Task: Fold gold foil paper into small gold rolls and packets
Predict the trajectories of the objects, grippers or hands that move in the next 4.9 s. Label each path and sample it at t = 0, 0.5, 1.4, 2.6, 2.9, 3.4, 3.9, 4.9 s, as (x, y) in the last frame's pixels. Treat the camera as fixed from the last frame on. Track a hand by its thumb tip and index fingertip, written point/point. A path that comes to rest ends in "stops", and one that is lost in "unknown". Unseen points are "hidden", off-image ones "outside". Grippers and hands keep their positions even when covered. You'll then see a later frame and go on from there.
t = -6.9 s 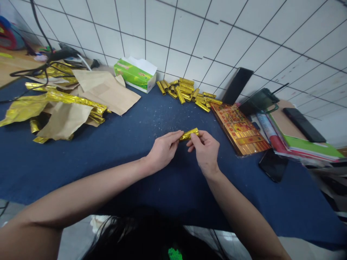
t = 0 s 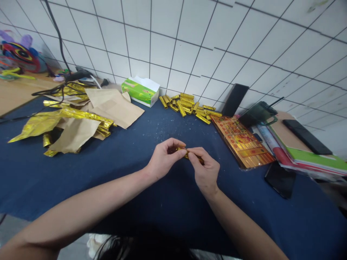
left hand: (187, 151)/(185, 149) (183, 146)/(180, 149) (186, 150)/(184, 149) (184, 147)/(181, 150) (182, 145)/(182, 149) (183, 148)/(182, 151) stops

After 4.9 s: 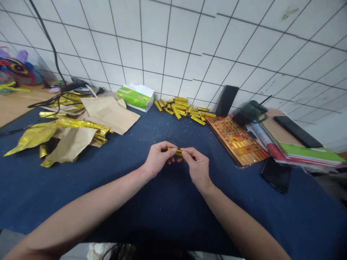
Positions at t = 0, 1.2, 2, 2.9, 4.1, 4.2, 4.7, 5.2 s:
left hand: (178, 150)/(176, 151) (177, 149)/(177, 150) (175, 146)/(174, 147) (175, 146)/(174, 149) (175, 147)/(174, 143) (176, 147)/(173, 140) (175, 145)/(172, 142) (173, 145)/(173, 139)
right hand: (183, 152)/(181, 151) (182, 152)/(181, 151) (184, 150)/(182, 147) (184, 150)/(183, 149) (184, 150)/(185, 144) stops

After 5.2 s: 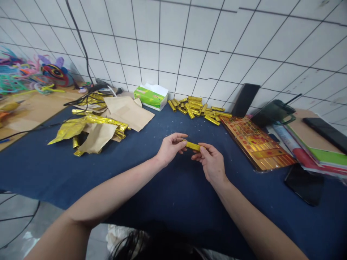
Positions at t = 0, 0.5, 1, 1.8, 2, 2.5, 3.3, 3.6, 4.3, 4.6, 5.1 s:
small gold foil roll: (192, 146) (193, 148) (191, 149) (190, 160) (207, 133) (199, 120) stops
brown-backed gold foil sheet: (133, 115) (133, 115) (133, 115) (133, 115) (134, 116) (156, 122) (174, 150) (174, 150) (176, 149) stops
left hand: (188, 143)/(187, 138) (189, 142)/(188, 143) (188, 143)/(186, 146) (174, 133)/(175, 135) (159, 128)/(156, 122) (168, 137)/(170, 131) (162, 156)/(168, 146) (171, 177)/(172, 150) (169, 163)/(171, 153) (168, 158)/(169, 161) (166, 157)/(169, 157)
right hand: (200, 148)/(200, 145) (201, 146)/(198, 146) (198, 148)/(196, 147) (193, 155)/(192, 157) (211, 140)/(206, 139) (197, 148)/(195, 150) (186, 167)/(186, 150) (183, 172)/(180, 157) (188, 163)/(184, 163) (188, 163)/(186, 163) (187, 158)/(186, 160)

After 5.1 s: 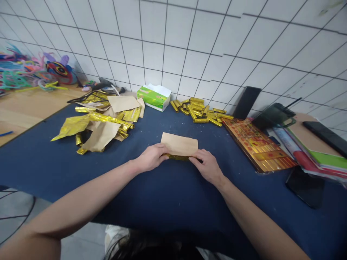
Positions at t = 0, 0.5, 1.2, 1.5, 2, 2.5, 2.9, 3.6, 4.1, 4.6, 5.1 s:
left hand: (169, 157)/(171, 157) (167, 158)/(168, 160) (165, 156)/(165, 158) (164, 156)/(164, 156) (163, 154)/(167, 146) (166, 145)/(170, 141) (163, 147)/(165, 146) (163, 148)/(165, 144) (161, 144)/(163, 142) (178, 163)/(180, 158) (177, 163)/(177, 151)
right hand: (190, 157)/(188, 160) (191, 159)/(188, 161) (191, 158)/(190, 162) (191, 158)/(189, 159) (191, 157)/(189, 155) (191, 160)/(187, 155) (189, 157)/(185, 156) (189, 158)/(187, 154) (180, 168)/(174, 161) (178, 167)/(176, 160) (178, 170)/(176, 162)

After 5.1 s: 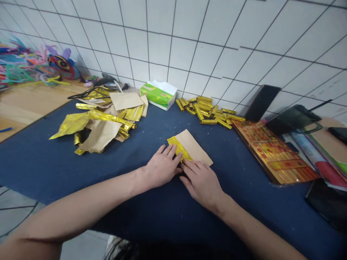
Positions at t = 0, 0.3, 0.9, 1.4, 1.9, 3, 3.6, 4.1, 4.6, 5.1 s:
brown-backed gold foil sheet: (189, 150) (190, 156) (191, 163) (192, 165) (192, 165) (182, 171) (181, 178) (182, 162) (184, 157) (188, 157)
right hand: (182, 176)/(180, 167) (179, 184)/(177, 169) (187, 142)/(185, 144) (175, 140)/(180, 141) (175, 140)/(179, 139) (196, 147)/(197, 150) (188, 157)/(189, 160) (196, 147)/(194, 149) (199, 148)/(198, 149) (198, 148)/(199, 148)

